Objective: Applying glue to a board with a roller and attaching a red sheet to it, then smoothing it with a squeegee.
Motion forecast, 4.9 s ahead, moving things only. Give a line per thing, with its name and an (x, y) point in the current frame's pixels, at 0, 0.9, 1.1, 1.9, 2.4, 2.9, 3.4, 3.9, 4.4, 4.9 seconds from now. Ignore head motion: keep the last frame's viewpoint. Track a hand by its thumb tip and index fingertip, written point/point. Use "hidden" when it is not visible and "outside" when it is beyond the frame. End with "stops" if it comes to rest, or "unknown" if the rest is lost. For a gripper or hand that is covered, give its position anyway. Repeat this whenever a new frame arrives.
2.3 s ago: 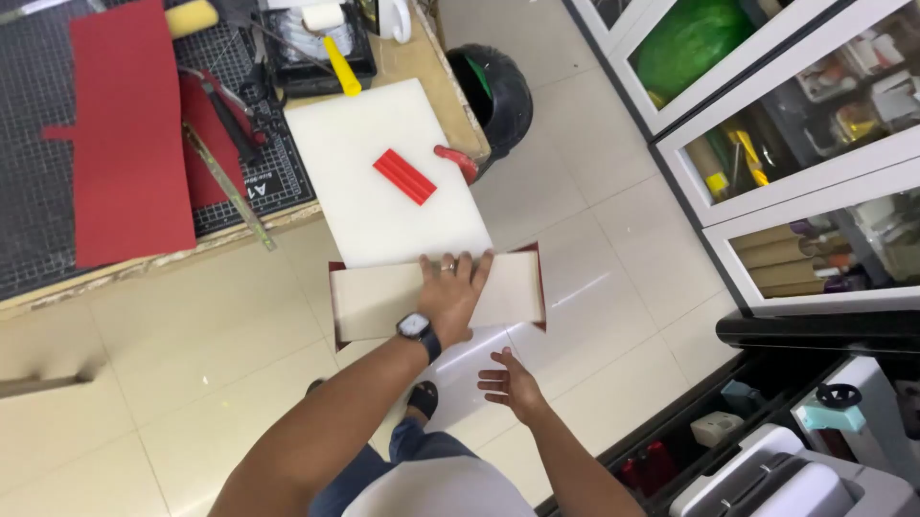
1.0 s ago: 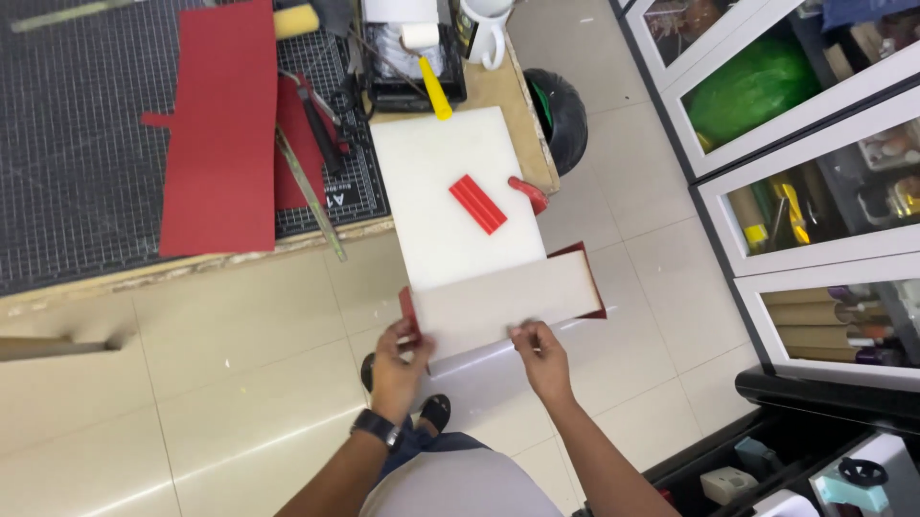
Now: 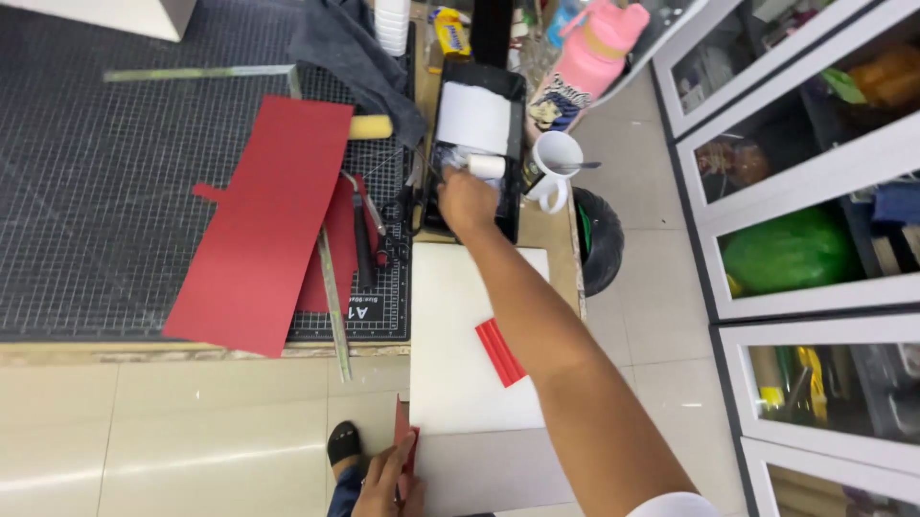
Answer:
thin brown glue brush: hidden (482, 140) (485, 141) (486, 171) (496, 198) (545, 406) outside outside outside outside
left hand: (418, 483)/(410, 433) (409, 450)/(405, 433) (414, 459)/(399, 436) (414, 498)/(407, 470) (412, 497)/(407, 478) (405, 492)/(403, 477) (399, 488)/(402, 471) stops
right hand: (443, 185)/(446, 178) (473, 138)/(469, 139) (474, 139)/(471, 138) (469, 171)/(471, 177) (475, 188)/(477, 199) (523, 383)/(518, 395) (427, 498)/(424, 506) (420, 505)/(422, 513) (416, 516)/outside outside

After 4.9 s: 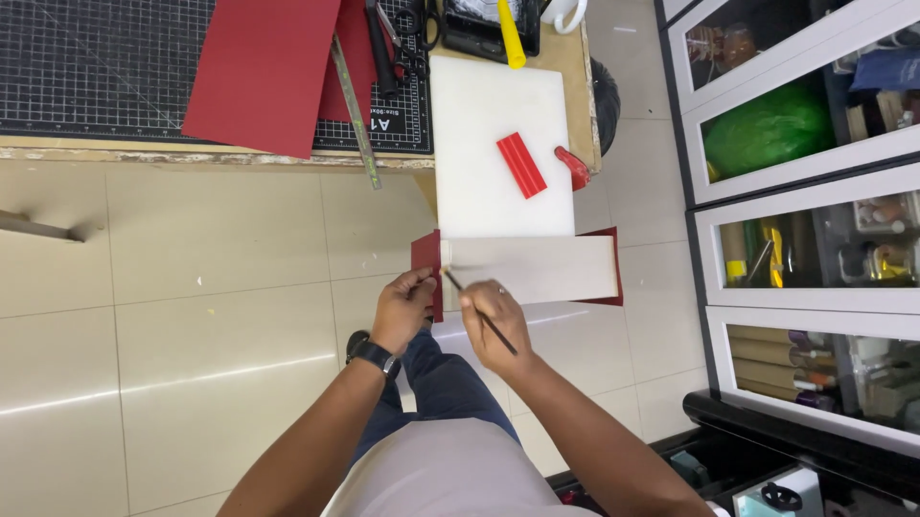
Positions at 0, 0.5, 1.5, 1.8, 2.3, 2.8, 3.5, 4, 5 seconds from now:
thin brown glue brush: (480, 312) (482, 335) (476, 347) (488, 301) (482, 299) (481, 333) (569, 167) outside (731, 293)
left hand: (432, 282)/(432, 274) (432, 281)/(431, 272) (431, 280)/(432, 270) (434, 280)/(435, 270) (435, 280)/(435, 272) (432, 279)/(434, 270) (436, 284)/(430, 273) (448, 289)/(437, 272) (589, 309)/(615, 273)
right hand: (461, 295)/(459, 309) (466, 326)/(470, 340) (465, 334)/(465, 338) (471, 287)/(464, 290) (459, 288)/(461, 294) (463, 321)/(461, 322) (552, 146)/(548, 144) outside (728, 277)/(707, 277)

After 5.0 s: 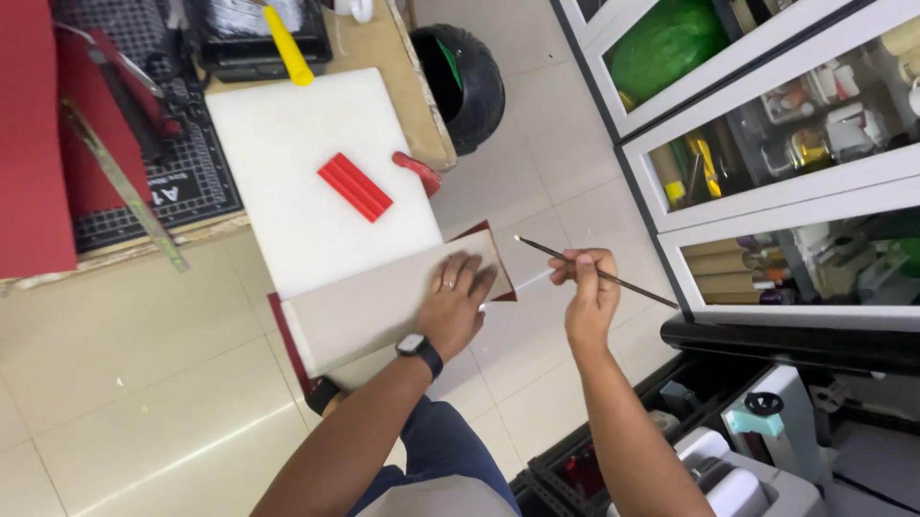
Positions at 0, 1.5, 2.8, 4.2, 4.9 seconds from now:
thin brown glue brush: (595, 271) (549, 253) (559, 308) (568, 325) (449, 127)
left hand: (479, 316)/(493, 272) (482, 302)/(504, 268) (477, 309)/(475, 272) (477, 309)/(474, 270) (377, 329)/(363, 307)
right hand: (587, 255)/(569, 259) (523, 239)/(518, 251) (534, 300)/(535, 313) (541, 313)/(536, 322) (438, 118)/(438, 121)

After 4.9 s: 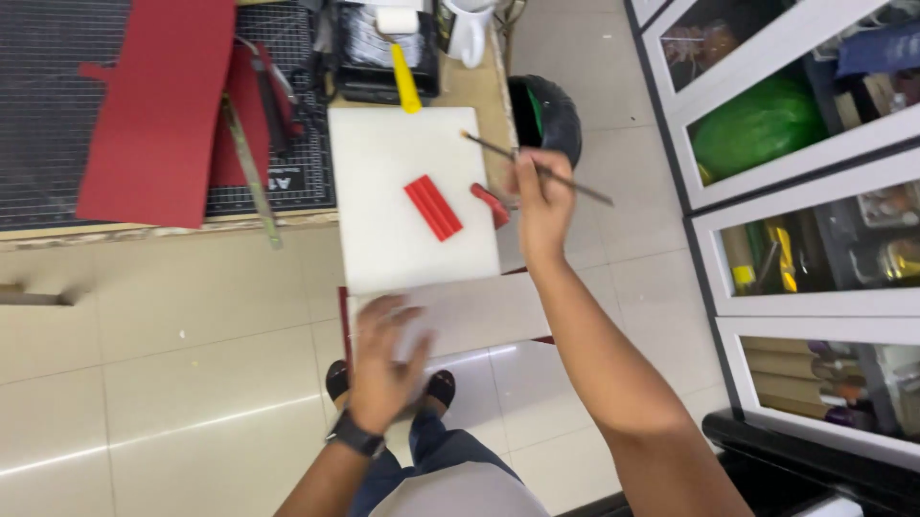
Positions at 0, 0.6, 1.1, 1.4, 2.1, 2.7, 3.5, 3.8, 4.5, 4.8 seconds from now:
thin brown glue brush: (538, 168) (341, 41) stops
red ribbed plastic squeegee: (433, 208) (433, 208) (430, 207) (339, 243) (334, 242) (328, 240) (344, 308) (339, 287) (332, 330) (331, 343)
left hand: (429, 334)/(422, 311) (342, 344)/(345, 337) (350, 330)/(346, 327) (348, 332)/(347, 320) (333, 336)/(341, 320) (350, 332)/(349, 318) (361, 334)/(350, 326) (358, 335)/(347, 326) (331, 362)/(347, 325) (326, 365)/(346, 323)
right hand: (527, 158)/(526, 161) (439, 104)/(447, 109) (418, 219)/(439, 197) (348, 256)/(339, 248) (316, 319)/(345, 291) (336, 253)/(336, 217) (355, 313)/(356, 305) (352, 291)/(347, 280) (347, 330)/(344, 322) (349, 342)/(343, 335)

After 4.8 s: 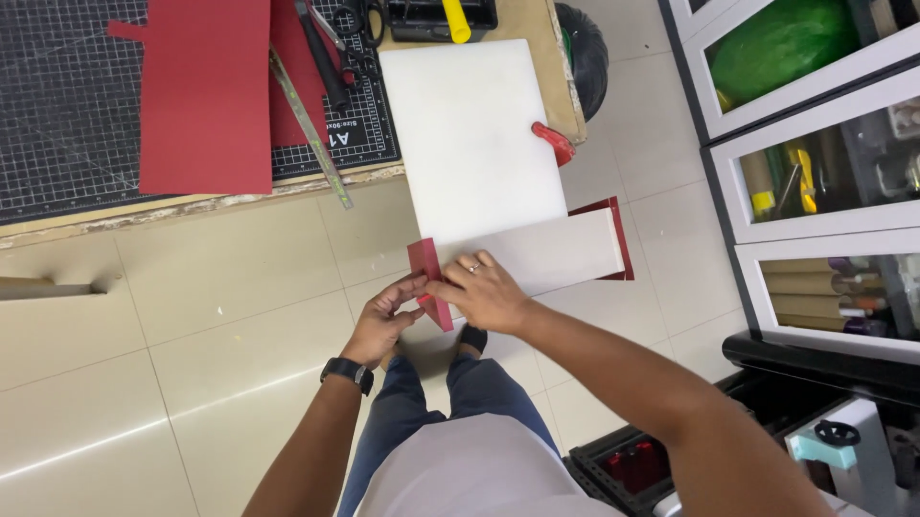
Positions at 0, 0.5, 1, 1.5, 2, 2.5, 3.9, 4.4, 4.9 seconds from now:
beige board box with red paper flaps: (528, 260) (527, 259) (527, 257) (528, 257) (530, 255) (532, 257) (529, 261) (494, 269) (477, 270)
red ribbed plastic squeegee: (425, 297) (443, 333) (427, 264) (432, 287) (442, 317) (426, 280) (511, 194) (621, 276) (633, 248)
left hand: (415, 320)/(427, 278) (412, 317)/(426, 277) (408, 317)/(424, 276) (414, 313)/(423, 272) (405, 307)/(424, 259) (413, 278)/(422, 253) (412, 206)/(401, 219) (553, 290)/(589, 231) (570, 278)/(588, 255)
right hand: (443, 294)/(433, 289) (455, 328)/(453, 325) (438, 269)/(435, 262) (448, 289)/(441, 280) (455, 313)/(450, 309) (443, 281)/(431, 273) (506, 202)/(516, 183) (615, 254)/(601, 257) (628, 251)/(626, 231)

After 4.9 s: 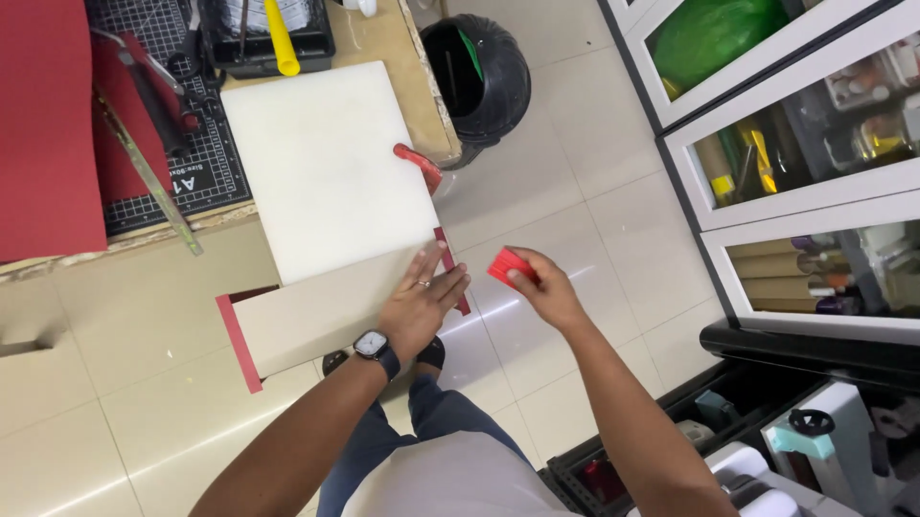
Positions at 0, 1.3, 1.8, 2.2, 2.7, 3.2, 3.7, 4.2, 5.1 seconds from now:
red ribbed plastic squeegee: (510, 267) (437, 226) (441, 233) (437, 233) (450, 268) (452, 291) (470, 300) (460, 293) (461, 300)
left hand: (452, 304)/(468, 279) (446, 311)/(463, 284) (444, 312)/(462, 288) (444, 312)/(462, 287) (439, 310)/(448, 290) (431, 317)/(422, 293) (430, 316)/(422, 293) (431, 314)/(423, 293) (442, 314)/(435, 282)
right hand: (503, 271)/(503, 249) (446, 229)/(440, 216) (450, 235)/(442, 224) (447, 235)/(437, 222) (464, 274)/(447, 257) (467, 292)/(448, 279) (483, 301)/(467, 288) (473, 295)/(457, 285) (470, 309)/(467, 284)

